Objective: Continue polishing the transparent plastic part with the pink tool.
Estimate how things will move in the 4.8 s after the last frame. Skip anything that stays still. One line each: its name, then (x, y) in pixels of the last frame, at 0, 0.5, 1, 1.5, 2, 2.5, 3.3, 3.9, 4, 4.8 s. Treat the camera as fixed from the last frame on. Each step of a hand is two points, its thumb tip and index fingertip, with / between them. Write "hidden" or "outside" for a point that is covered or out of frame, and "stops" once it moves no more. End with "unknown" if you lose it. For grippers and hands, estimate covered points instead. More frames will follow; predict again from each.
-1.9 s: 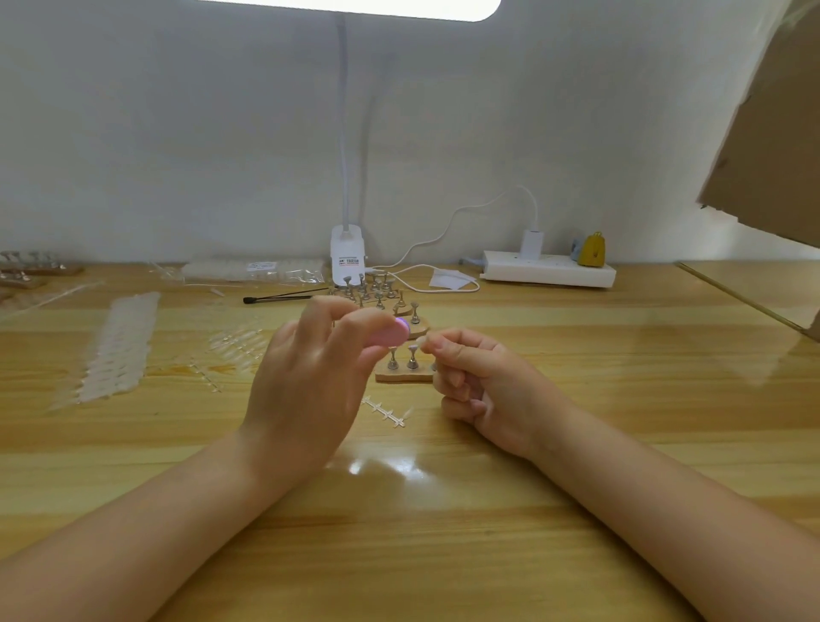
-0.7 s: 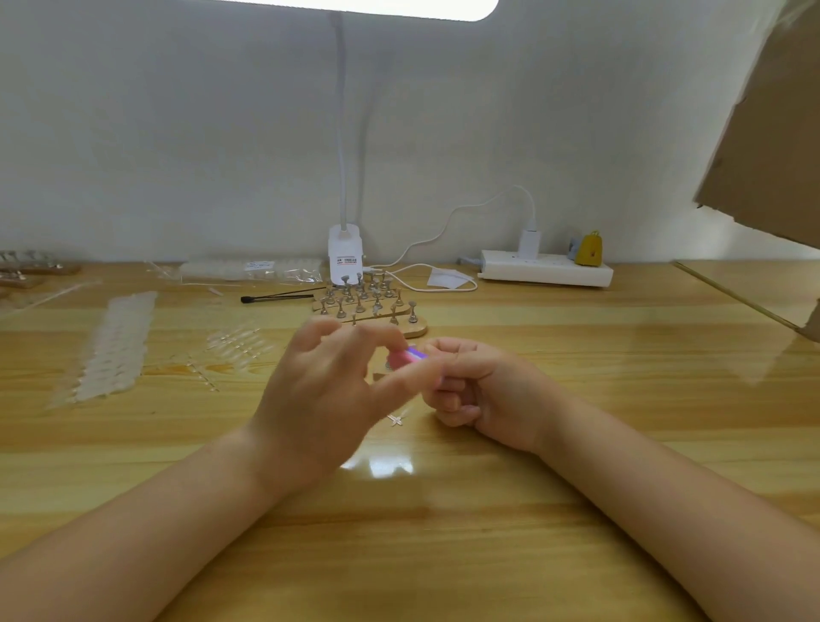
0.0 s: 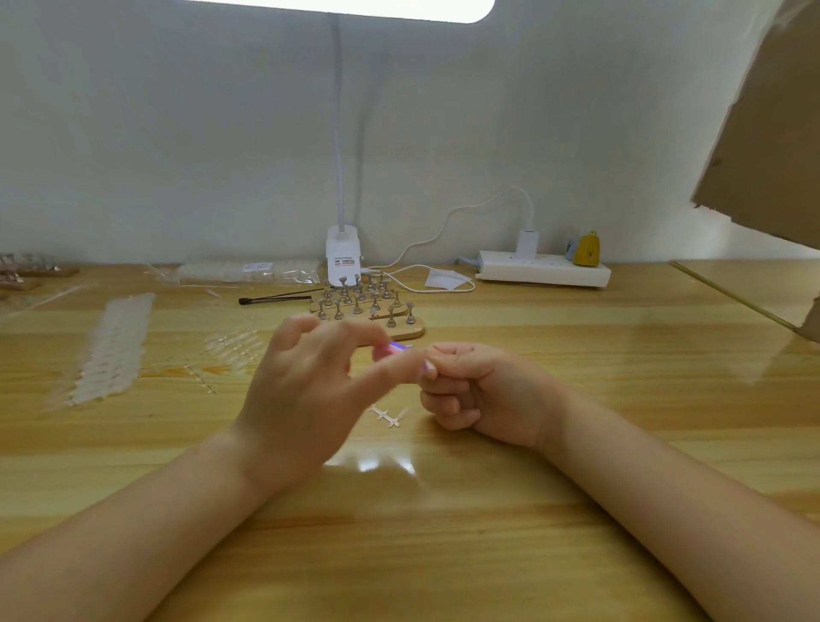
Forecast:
transparent plastic nail tip: hidden hidden (425, 339) (420, 350) stops
left hand: (381, 353)/(416, 353) (388, 353)/(423, 358) (376, 352)/(387, 330) (387, 361)/(397, 335) (385, 361)/(395, 333) (384, 360)/(394, 335) (393, 361)/(396, 341) (395, 358)/(393, 332) (405, 363)/(398, 338) (394, 350)/(392, 331)
right hand: (419, 366)/(429, 376) (414, 367)/(422, 379) (426, 337)/(429, 349) (415, 354)/(422, 352) (414, 353)/(412, 356) (415, 350)/(410, 365) (421, 341)/(415, 360) stops

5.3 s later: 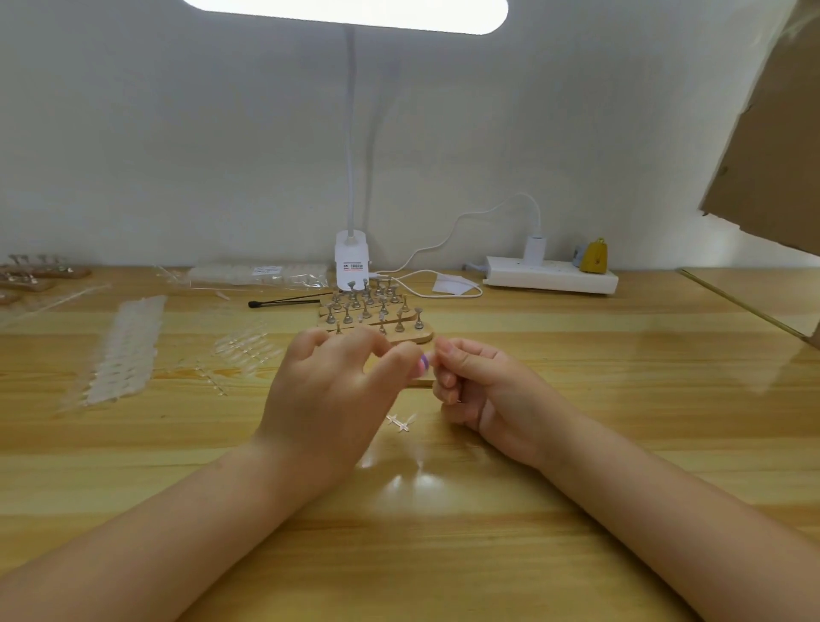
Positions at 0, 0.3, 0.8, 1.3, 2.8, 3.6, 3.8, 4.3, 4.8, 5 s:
pink and purple buffer block: (420, 364) (426, 366) (407, 356) (411, 373) hidden hidden hidden hidden hidden (360, 384)
small metal nail-tip holder: hidden hidden hidden hidden (398, 360) (398, 360) (415, 375) (415, 376) (414, 369) (414, 369)
transparent plastic nail tip: (433, 359) (430, 359) (425, 358) (433, 350) (408, 372) hidden hidden hidden hidden hidden
left hand: (407, 370)/(415, 354) (413, 365)/(420, 353) (404, 363)/(405, 340) (406, 371)/(413, 353) (426, 390)/(424, 377) (399, 378)/(394, 375) (405, 384)/(401, 379) (410, 391)/(401, 385) (416, 392)/(410, 389) (409, 372)/(403, 368)
right hand: (432, 346)/(430, 367) (431, 349)/(430, 368) (431, 349)/(427, 363) (435, 340)/(436, 360) (412, 371)/(425, 357) (426, 375)/(427, 384) (425, 365)/(431, 375) (429, 367)/(425, 365) (421, 371)/(417, 371) (417, 373)/(414, 373)

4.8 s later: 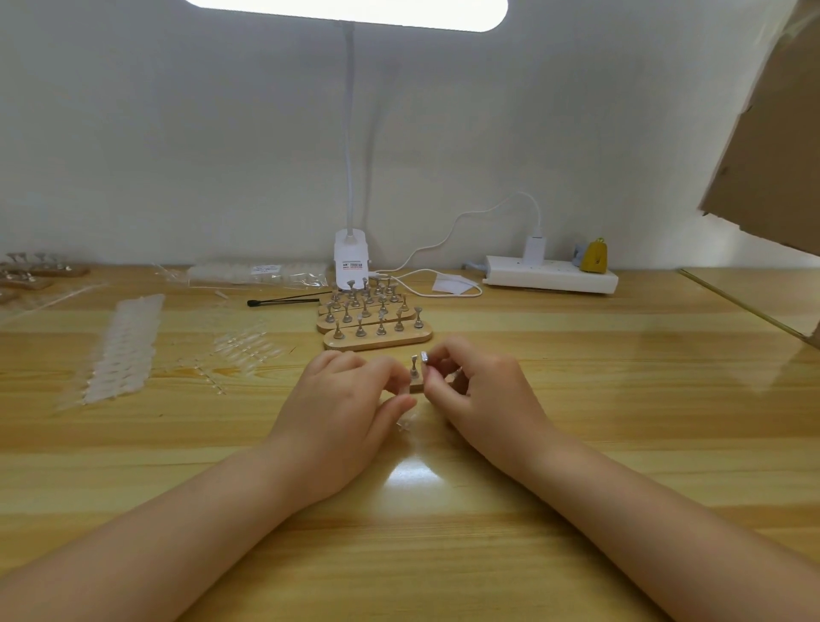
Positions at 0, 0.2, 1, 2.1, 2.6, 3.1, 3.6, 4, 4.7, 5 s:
clear plastic sprue strip: (404, 425) (404, 425) (404, 425) (404, 425) (404, 425) (404, 425) hidden hidden (397, 374) hidden
small metal nail-tip holder: (424, 363) (414, 368) (407, 371) hidden (436, 358) (435, 366) (433, 373) (435, 371) hidden hidden
transparent plastic nail tip: hidden hidden (402, 368) hidden (436, 350) stops
left hand: (416, 391)/(409, 389) (409, 371)/(403, 367) (423, 377)/(411, 364) (413, 380)/(415, 381) (394, 366)/(405, 362) (409, 385)/(411, 388) (421, 423)/(423, 422) (415, 420)/(413, 419) (404, 376)/(401, 371) (378, 372)/(393, 374)
right hand: (421, 370)/(417, 370) (417, 372)/(414, 372) (415, 378)/(404, 378) (421, 389)/(420, 388) (434, 362)/(434, 367) (429, 362)/(436, 371) (431, 351)/(440, 381) (438, 354)/(454, 393) (404, 383)/(402, 392) (401, 384)/(407, 407)

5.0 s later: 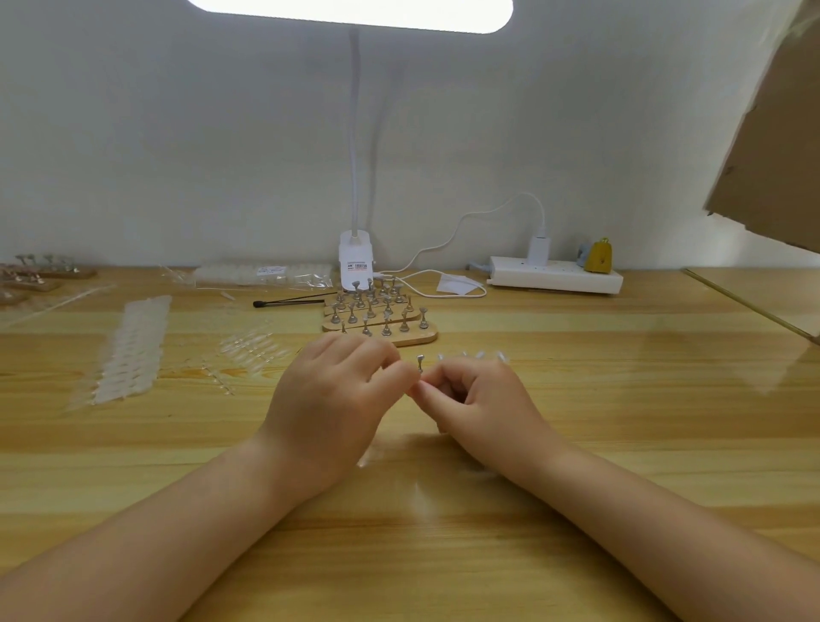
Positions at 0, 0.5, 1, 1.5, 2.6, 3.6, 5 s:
pink and purple buffer block: (362, 382) (362, 382) (362, 382) (362, 382) hidden (406, 366) (425, 358)
transparent plastic nail tip: (410, 378) (407, 378) hidden hidden (410, 372) (425, 359) hidden
left hand: (385, 372)/(400, 374) (391, 360)/(403, 368) (389, 356)/(398, 359) (281, 314)/(297, 313) (406, 365)/(412, 376) (404, 372)/(405, 356) (420, 363)/(422, 338)
right hand: (408, 384)/(414, 407) (411, 376)/(410, 394) (424, 371)/(425, 380) (424, 378)/(422, 383) (406, 377)/(406, 376) (425, 361)/(424, 365) (428, 362)/(426, 366)

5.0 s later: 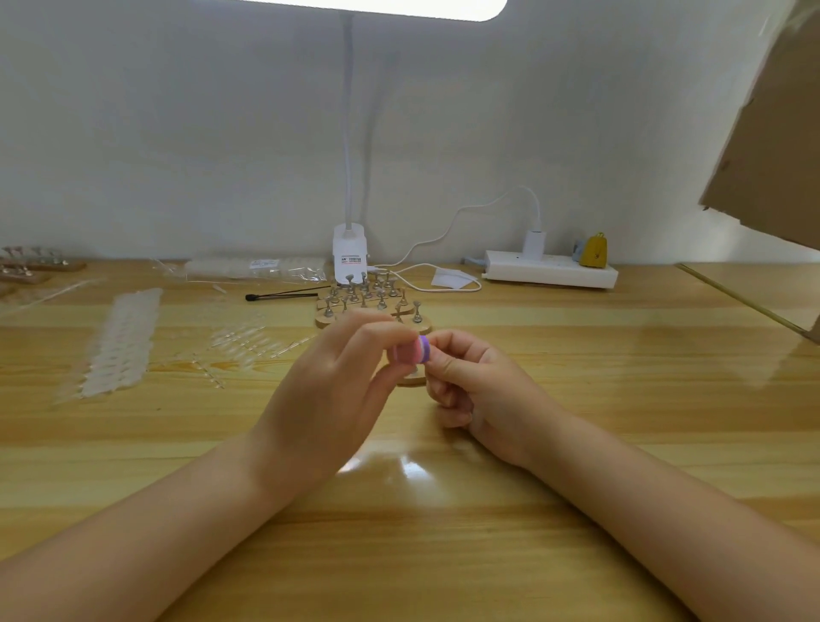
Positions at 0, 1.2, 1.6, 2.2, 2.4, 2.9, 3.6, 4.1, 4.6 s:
pink and purple buffer block: (414, 350) (408, 348) (431, 371) (398, 343) (402, 361) (411, 345) (410, 358) (389, 357) (419, 374)
left hand: (411, 356)/(414, 332) (397, 355)/(403, 335) (419, 369)/(424, 355) (393, 348)/(395, 325) (402, 358)/(401, 341) (405, 355)/(404, 330) (395, 353)/(402, 342) (400, 370)/(416, 361) (404, 367)/(412, 358)
right hand: (420, 356)/(418, 359) (420, 366)/(422, 369) (420, 364)/(423, 370) (424, 355)/(427, 357) (426, 354)/(427, 353) (423, 355)/(427, 355) (418, 362)/(422, 364) (418, 368)/(422, 373) (420, 374)/(419, 381)

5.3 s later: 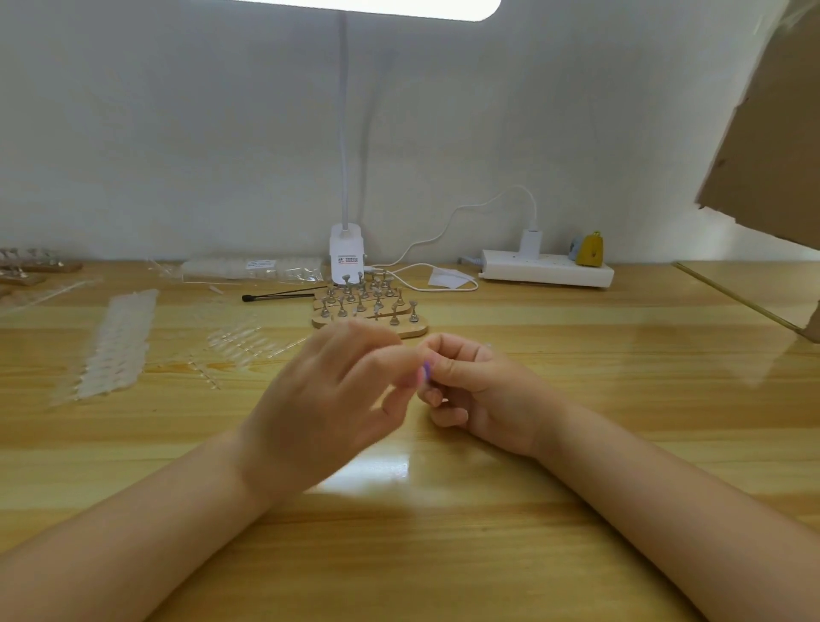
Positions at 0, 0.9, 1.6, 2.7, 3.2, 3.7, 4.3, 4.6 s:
pink and purple buffer block: (423, 373) (404, 348) (356, 381) stops
transparent plastic nail tip: hidden (416, 352) (408, 363) hidden hidden hidden (397, 360) (397, 360)
left hand: (409, 367)/(416, 352) (401, 361)/(396, 336) (411, 373)/(419, 352) (402, 380)/(397, 372) (406, 372)/(405, 360) (408, 368)/(400, 357) (408, 372)/(401, 358) (407, 372)/(404, 349)
right hand: (415, 360)/(419, 366) (417, 355)/(420, 357) (406, 359)/(397, 374) (413, 362)/(415, 373) (411, 375)/(407, 378) (412, 371)/(403, 372) (412, 372)/(400, 366) (413, 371)/(403, 363)

